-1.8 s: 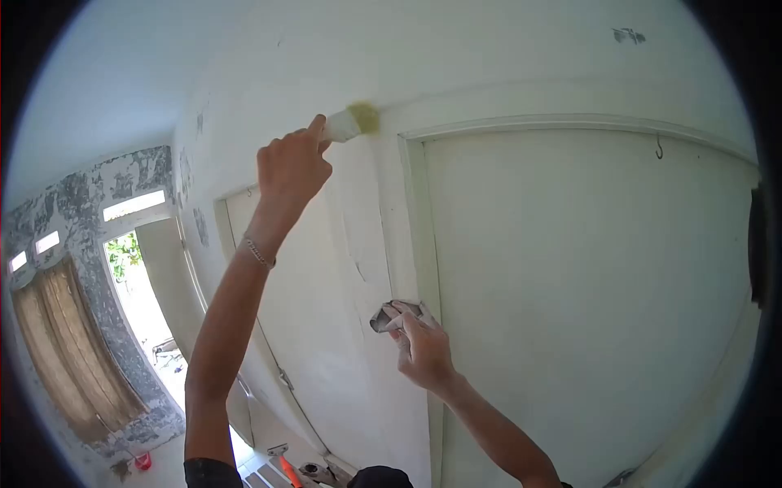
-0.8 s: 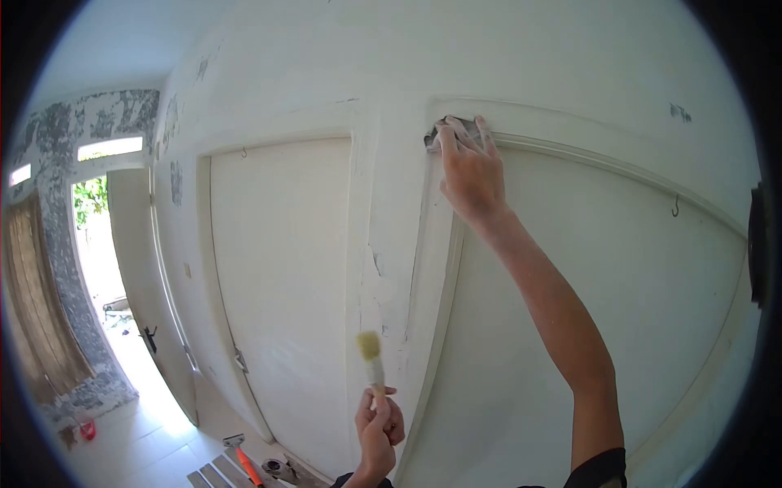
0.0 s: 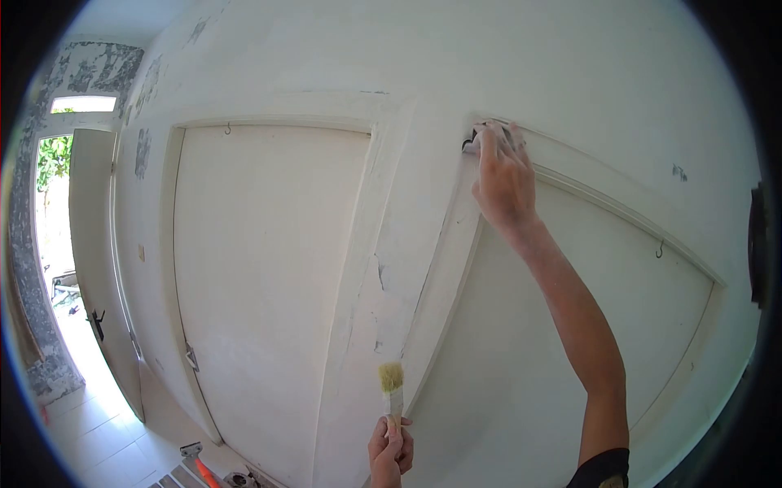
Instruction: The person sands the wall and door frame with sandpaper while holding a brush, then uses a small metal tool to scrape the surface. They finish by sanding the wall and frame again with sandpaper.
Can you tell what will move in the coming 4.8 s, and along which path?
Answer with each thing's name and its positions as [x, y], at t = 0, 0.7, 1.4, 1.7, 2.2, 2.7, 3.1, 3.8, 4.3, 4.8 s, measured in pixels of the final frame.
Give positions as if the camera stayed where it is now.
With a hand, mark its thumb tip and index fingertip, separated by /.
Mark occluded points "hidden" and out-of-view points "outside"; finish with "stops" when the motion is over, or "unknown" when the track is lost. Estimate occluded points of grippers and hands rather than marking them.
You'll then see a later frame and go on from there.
paintbrush with yellow bristles: [393, 400] [389, 401] [403, 409] [428, 412] [430, 411] [423, 412] [432, 419] stops
folded piece of sandpaper: [486, 138] [486, 161] [488, 152] [478, 140] [474, 131] [476, 133] [474, 136] [473, 131] [481, 134] [479, 140]
left hand: [396, 423]/[406, 419] [391, 425]/[405, 421] [403, 432]/[419, 430] [421, 435]/[434, 435] [423, 437]/[433, 431] [416, 436]/[428, 432] [426, 443]/[439, 438] [427, 445]/[439, 440] [430, 447]/[445, 443] [425, 446]/[438, 441]
right hand: [488, 157]/[482, 135] [487, 170]/[479, 154] [485, 170]/[478, 151] [476, 153]/[474, 136] [466, 139]/[462, 116] [464, 146]/[469, 134] stops

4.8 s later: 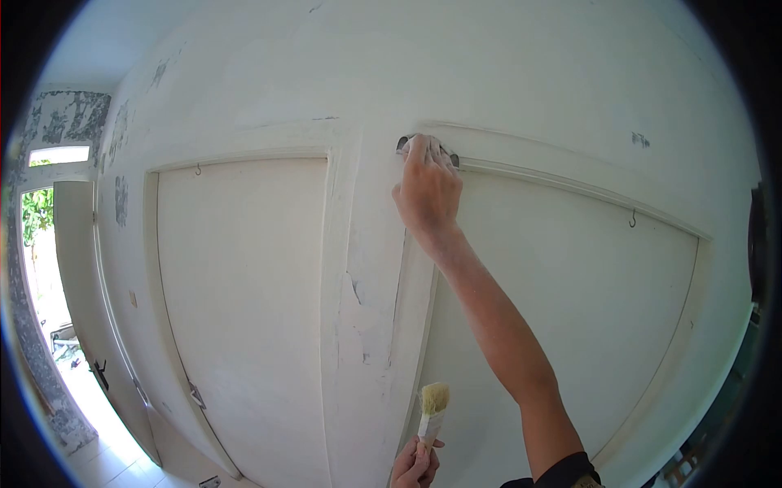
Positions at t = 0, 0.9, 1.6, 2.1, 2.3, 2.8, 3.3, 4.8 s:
paintbrush with yellow bristles: [430, 422] [432, 423] [411, 426] [403, 427] [405, 426] [407, 421] [414, 419] [492, 428]
folded piece of sandpaper: [425, 149] [431, 145] [426, 275] [433, 326] [495, 196] [502, 144] [491, 140] [552, 156]
left hand: [423, 446]/[436, 440] [427, 445]/[439, 441] [414, 448]/[428, 439] [412, 446]/[426, 445] [413, 446]/[428, 447] [412, 440]/[428, 445] [417, 439]/[432, 443] [493, 444]/[500, 448]
right hand: [418, 155]/[418, 145] [417, 161]/[418, 148] [437, 292]/[432, 301] [450, 343]/[443, 351] [510, 219]/[500, 216] [507, 156]/[501, 152] [498, 150]/[490, 146] [558, 164]/[554, 157]

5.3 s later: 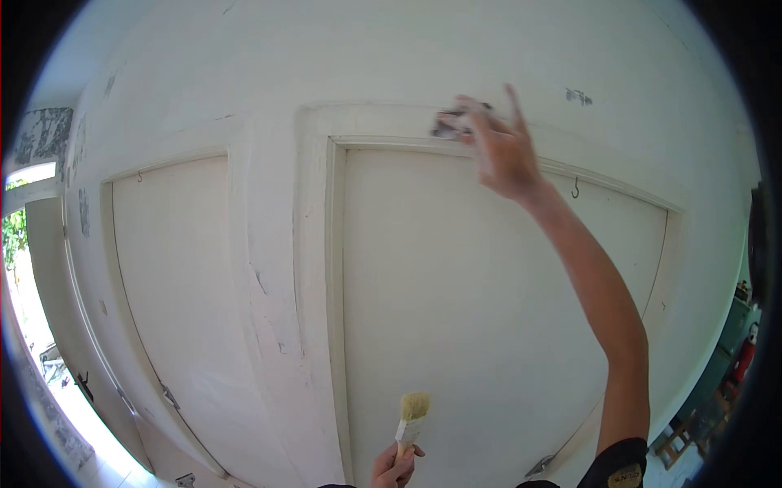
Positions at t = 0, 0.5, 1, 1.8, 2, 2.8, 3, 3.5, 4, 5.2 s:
paintbrush with yellow bristles: [409, 428] [401, 429] [415, 431] [432, 429] [446, 426] [432, 428] [455, 426] [438, 424] [445, 422] [444, 423]
folded piece of sandpaper: [459, 122] [487, 122] [466, 124] [533, 130] [473, 125] [534, 138] [514, 132] [554, 144] [572, 147] [502, 131]
left hand: [407, 447]/[420, 450] [401, 448]/[413, 452] [416, 450]/[427, 454] [429, 449]/[440, 455] [445, 445]/[454, 449] [432, 445]/[442, 450] [454, 443]/[459, 450] [438, 443]/[445, 448] [444, 438]/[451, 446] [439, 443]/[450, 449]
right hand: [469, 133]/[458, 126] [506, 131]/[485, 110] [483, 132]/[466, 112] [548, 137]/[531, 112] [491, 132]/[470, 110] [547, 146]/[540, 121] [533, 146]/[519, 119] [564, 151]/[558, 129] [580, 154]/[576, 136] [518, 136]/[506, 123]

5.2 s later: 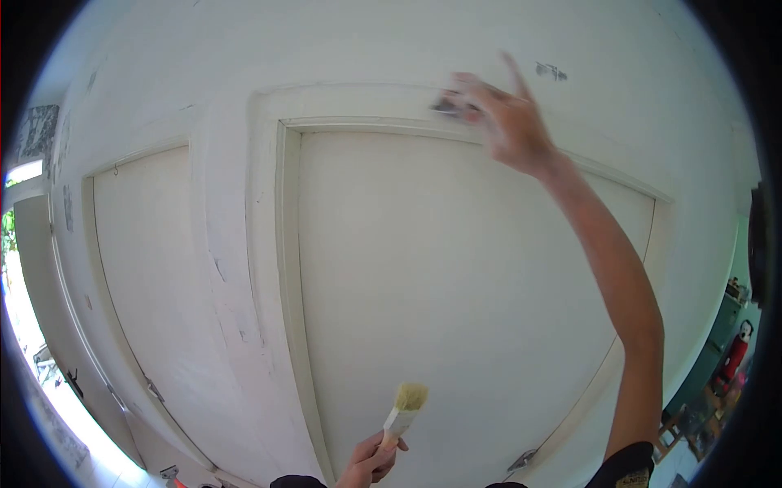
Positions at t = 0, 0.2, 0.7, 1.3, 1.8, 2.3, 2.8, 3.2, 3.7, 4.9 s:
paintbrush with yellow bristles: [400, 418] [410, 422] [567, 156] [180, 112] [423, 93] [190, 103] [311, 379] [330, 387] [350, 390] [361, 398]
folded piece of sandpaper: [458, 106] [397, 102] [351, 362] [363, 380] [361, 374] [360, 356] [448, 106] [356, 91] [372, 70] [444, 89]
left hand: [392, 440]/[407, 447] [392, 442]/[405, 446] [543, 155]/[524, 149] [159, 130]/[152, 140] [396, 98]/[374, 102] [169, 130]/[164, 146] [297, 411]/[301, 413] [317, 411]/[323, 415] [336, 410]/[340, 412] [347, 421]/[349, 421]
right hand: [477, 110]/[462, 97] [418, 102]/[400, 90] [344, 371]/[339, 363] [364, 370]/[360, 366] [368, 373]/[355, 371] [370, 367]/[355, 362] [455, 107]/[443, 97] [363, 97]/[349, 88] [380, 89]/[359, 78] [448, 114]/[433, 92]

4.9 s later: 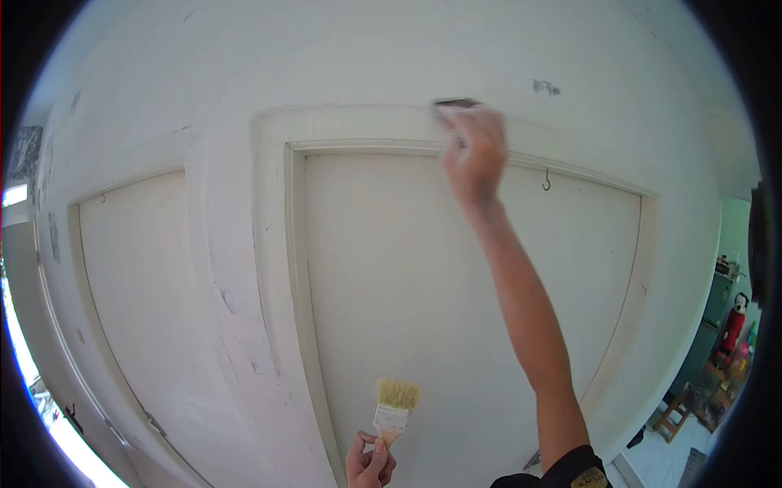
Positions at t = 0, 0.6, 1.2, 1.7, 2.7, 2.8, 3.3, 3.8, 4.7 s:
paintbrush with yellow bristles: [391, 417] [400, 419] [408, 425] [392, 424] [392, 431] [390, 430] [398, 433] [406, 435] [405, 435]
folded piece of sandpaper: [456, 110] [492, 122] [307, 116] [318, 106] [320, 109] [350, 103] [331, 107] [303, 111] [261, 113]
left hand: [380, 442]/[382, 441] [389, 442]/[392, 445] [391, 444]/[390, 446] [375, 444]/[374, 445] [374, 451]/[377, 454] [372, 450]/[376, 454] [380, 453]/[381, 457] [386, 458]/[386, 460] [386, 455]/[387, 460]
right hand: [459, 134]/[446, 113] [496, 140]/[486, 119] [320, 133]/[300, 123] [333, 119]/[311, 108] [336, 122]/[310, 109] [362, 121]/[339, 105] [340, 120]/[319, 108] [313, 119]/[292, 109] [277, 124]/[253, 118]

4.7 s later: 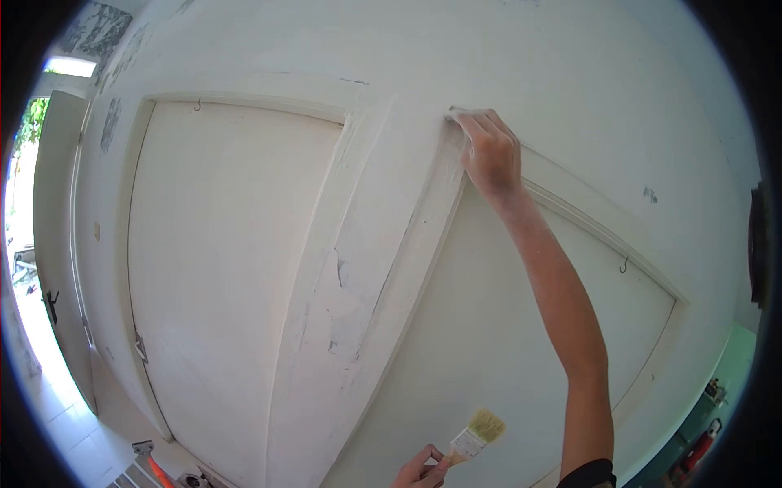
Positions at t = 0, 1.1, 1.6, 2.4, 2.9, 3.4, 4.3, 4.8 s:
folded piece of sandpaper: [466, 117] [490, 118] [477, 127] [446, 130] [463, 139] [465, 128] [457, 125] [455, 119]
right hand: [474, 134]/[458, 118] [492, 132]/[483, 119] [463, 138]/[459, 122] [437, 146]/[435, 137] [469, 151]/[456, 135] [464, 129]/[462, 125] [459, 133]/[457, 127] [464, 124]/[462, 120]

